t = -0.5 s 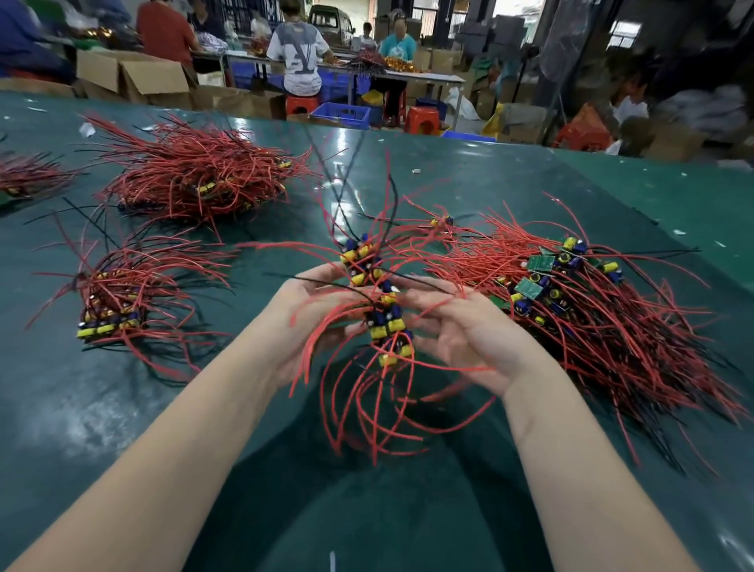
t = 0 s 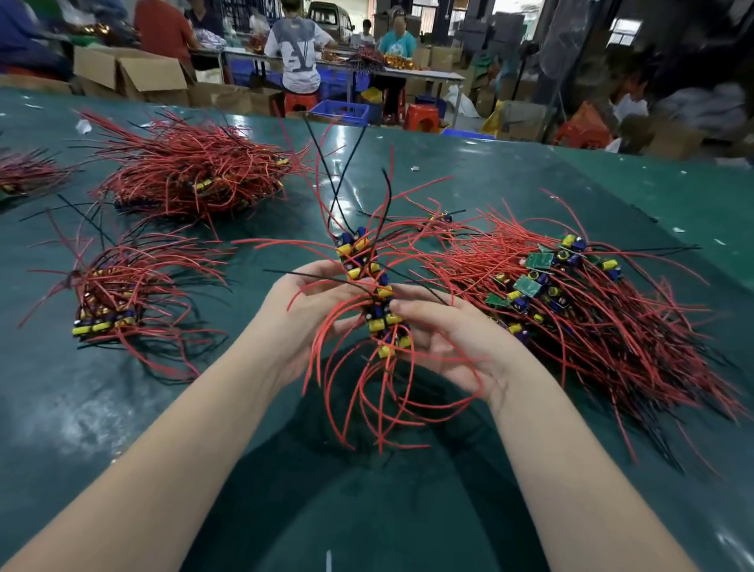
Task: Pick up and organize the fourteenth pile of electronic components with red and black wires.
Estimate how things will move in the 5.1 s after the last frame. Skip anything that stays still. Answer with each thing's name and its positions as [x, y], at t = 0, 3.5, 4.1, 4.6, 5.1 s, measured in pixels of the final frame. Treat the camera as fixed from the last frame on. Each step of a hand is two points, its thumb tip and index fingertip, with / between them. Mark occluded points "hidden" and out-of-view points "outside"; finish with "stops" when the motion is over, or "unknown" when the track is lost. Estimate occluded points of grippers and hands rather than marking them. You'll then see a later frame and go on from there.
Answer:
circuit board strip section with red and black wires: [357, 256] [352, 283] [313, 305] [289, 307] hidden
small circuit board cluster with red and black wires: [382, 315] [374, 313] [379, 301] [377, 300] [386, 292]
single circuit board with red and black wires: [396, 344] [383, 341] [385, 330] [392, 325] [398, 315]
left hand: [367, 289]/[363, 270] [348, 270]/[357, 291] [323, 292]/[295, 316] [253, 245]/[222, 240] [384, 297]/[371, 294]
right hand: [388, 313]/[381, 291] [374, 342]/[355, 330] [379, 318]/[366, 321] [382, 303]/[364, 317] [400, 276]/[372, 302]

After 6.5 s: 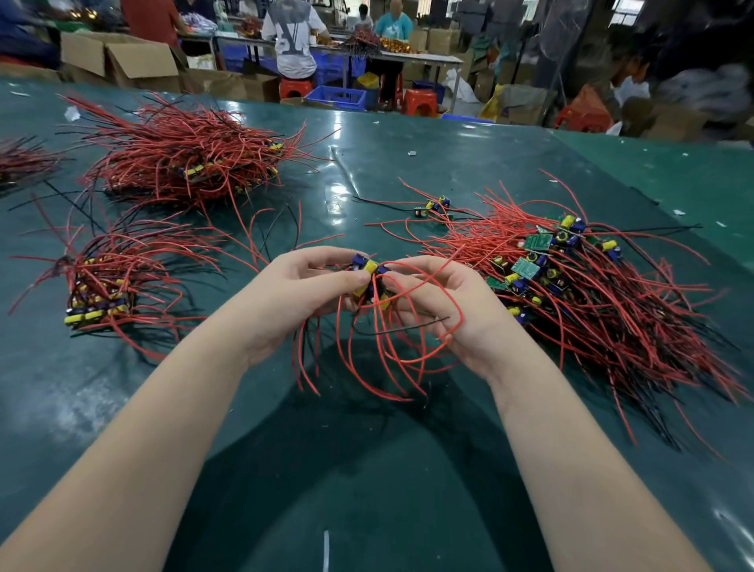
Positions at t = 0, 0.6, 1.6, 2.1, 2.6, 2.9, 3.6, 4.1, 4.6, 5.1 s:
single circuit board with red and black wires: [381, 283] [383, 281] [384, 280] [391, 281] [388, 284] [389, 282] [388, 279] [392, 279] stops
left hand: [366, 277]/[375, 268] [368, 278]/[373, 270] [371, 271]/[375, 273] [372, 294]/[375, 284] [373, 298]/[369, 293] [373, 293]/[361, 290] [374, 293]/[364, 291] [378, 292]/[370, 291] [380, 288]/[378, 285] [374, 292]/[372, 287]
right hand: [384, 281]/[386, 271] [381, 284]/[386, 286] [381, 281]/[385, 282] [390, 291]/[385, 279] [391, 298]/[384, 284] [383, 311]/[373, 282] [388, 297]/[379, 280] [390, 290]/[386, 279] stops

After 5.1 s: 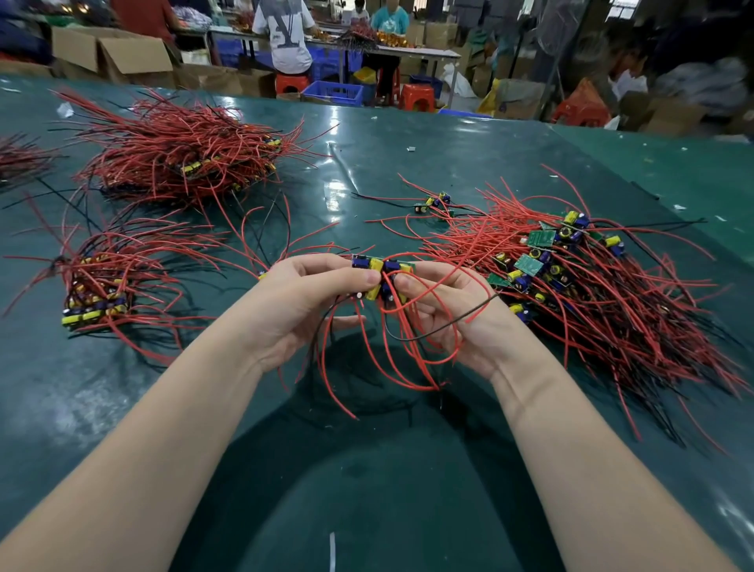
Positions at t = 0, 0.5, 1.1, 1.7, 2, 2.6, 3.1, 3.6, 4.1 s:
small circuit board cluster with red and black wires: [368, 269] [370, 271] [363, 274] [363, 277] [363, 280] [366, 272] [371, 284] [374, 289] [349, 245]
single circuit board with red and black wires: [397, 270] [398, 271] [394, 273] [394, 277] [395, 279] [396, 272] [398, 283] [399, 289] [413, 264]
left hand: [378, 289]/[375, 284] [386, 287]/[385, 279] [375, 293]/[377, 270] [371, 294]/[382, 273] [368, 300]/[379, 287] [379, 292]/[371, 285] [376, 301]/[371, 294] [388, 311]/[383, 295] [359, 254]/[366, 256]
right hand: [396, 283]/[391, 275] [396, 284]/[402, 274] [396, 289]/[387, 281] [394, 293]/[381, 285] [398, 298]/[386, 295] [391, 289]/[401, 281] [401, 301]/[382, 292] [403, 305]/[396, 300] [415, 276]/[411, 270]

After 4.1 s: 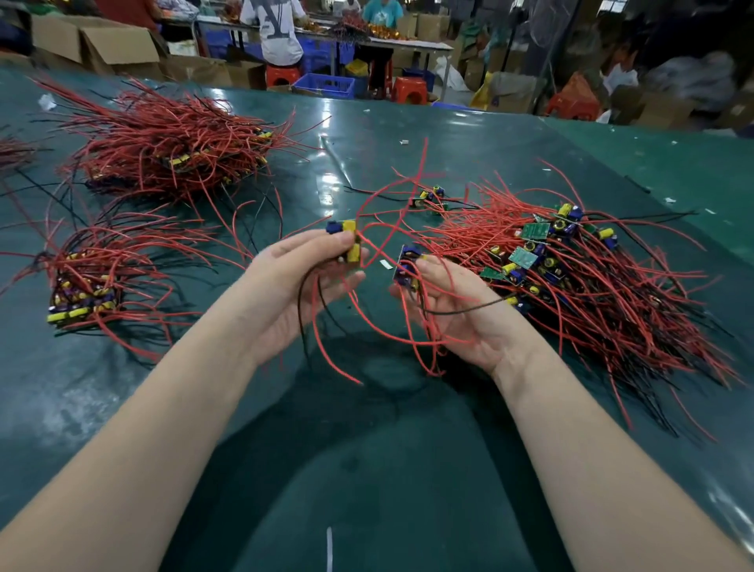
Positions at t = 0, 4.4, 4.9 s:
small circuit board cluster with red and black wires: [344, 237] [260, 259] [260, 259]
single circuit board with red and black wires: [406, 274] [373, 274] [375, 277]
single circuit board with red and black wires: [409, 256] [387, 268] [388, 272]
right hand: [411, 268]/[407, 262] [386, 275]/[384, 255] [387, 281]/[382, 263]

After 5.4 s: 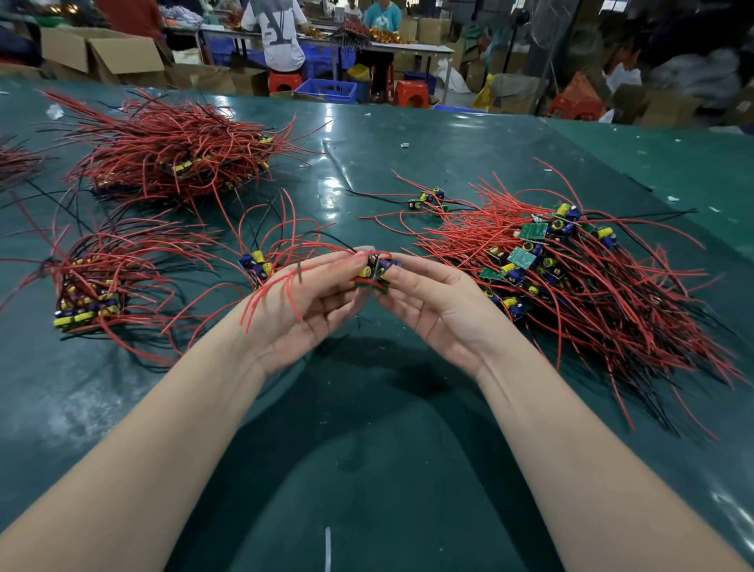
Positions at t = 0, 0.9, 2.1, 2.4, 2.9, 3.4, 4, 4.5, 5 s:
single circuit board with red and black wires: [366, 272] [348, 255] [341, 281] [349, 285] [364, 293] stops
single circuit board with red and black wires: [381, 268] [391, 259] [383, 261] [385, 257] [384, 247] [373, 252] [368, 263] [369, 266] [362, 274]
left hand: [367, 261]/[381, 252] [350, 246]/[356, 234] [386, 279]/[384, 249] [380, 267]/[386, 244] [366, 243]/[367, 241] [358, 249]/[367, 227] [334, 241]/[349, 229] [331, 255]/[344, 229] [323, 255]/[331, 231]
right hand: [388, 278]/[376, 263] [395, 262]/[390, 251] [386, 267]/[384, 249] [390, 266]/[386, 248] [388, 254]/[387, 245] [380, 266]/[381, 247] [368, 274]/[371, 255] [364, 280]/[369, 259] [358, 287]/[357, 262]

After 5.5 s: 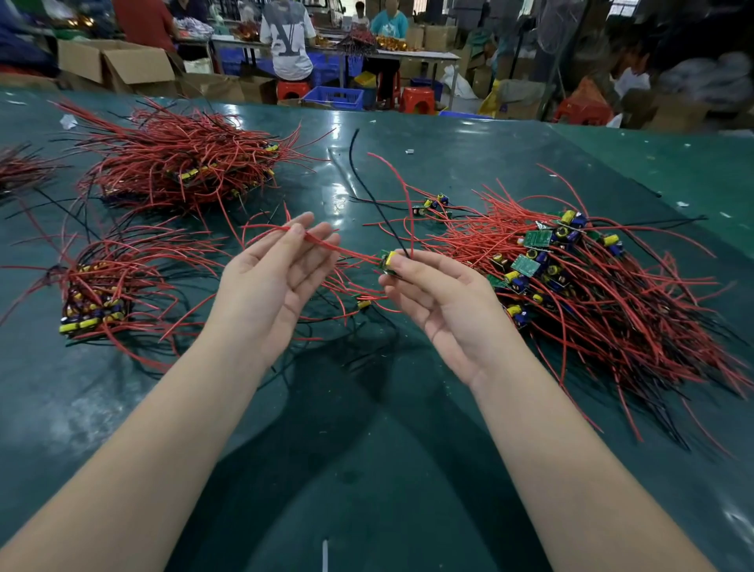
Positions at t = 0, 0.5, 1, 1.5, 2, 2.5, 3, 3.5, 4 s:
single circuit board with red and black wires: [390, 262] [393, 263] [432, 257] [425, 255] [431, 249] [428, 248] [430, 250] [447, 250] [440, 250]
left hand: [301, 229]/[314, 221] [294, 229]/[312, 223] [327, 245]/[345, 253] [309, 235]/[329, 232] [305, 241]/[328, 245] [297, 221]/[320, 222] [294, 230]/[304, 224] [312, 239]/[329, 236] [306, 224]/[317, 221]
right hand: [389, 265]/[394, 257] [393, 267]/[397, 255] [432, 250]/[432, 252] [428, 249]/[427, 248] [436, 246]/[437, 241] [433, 244]/[433, 240] [431, 246]/[429, 244] [444, 244]/[451, 249] [440, 245]/[449, 253]

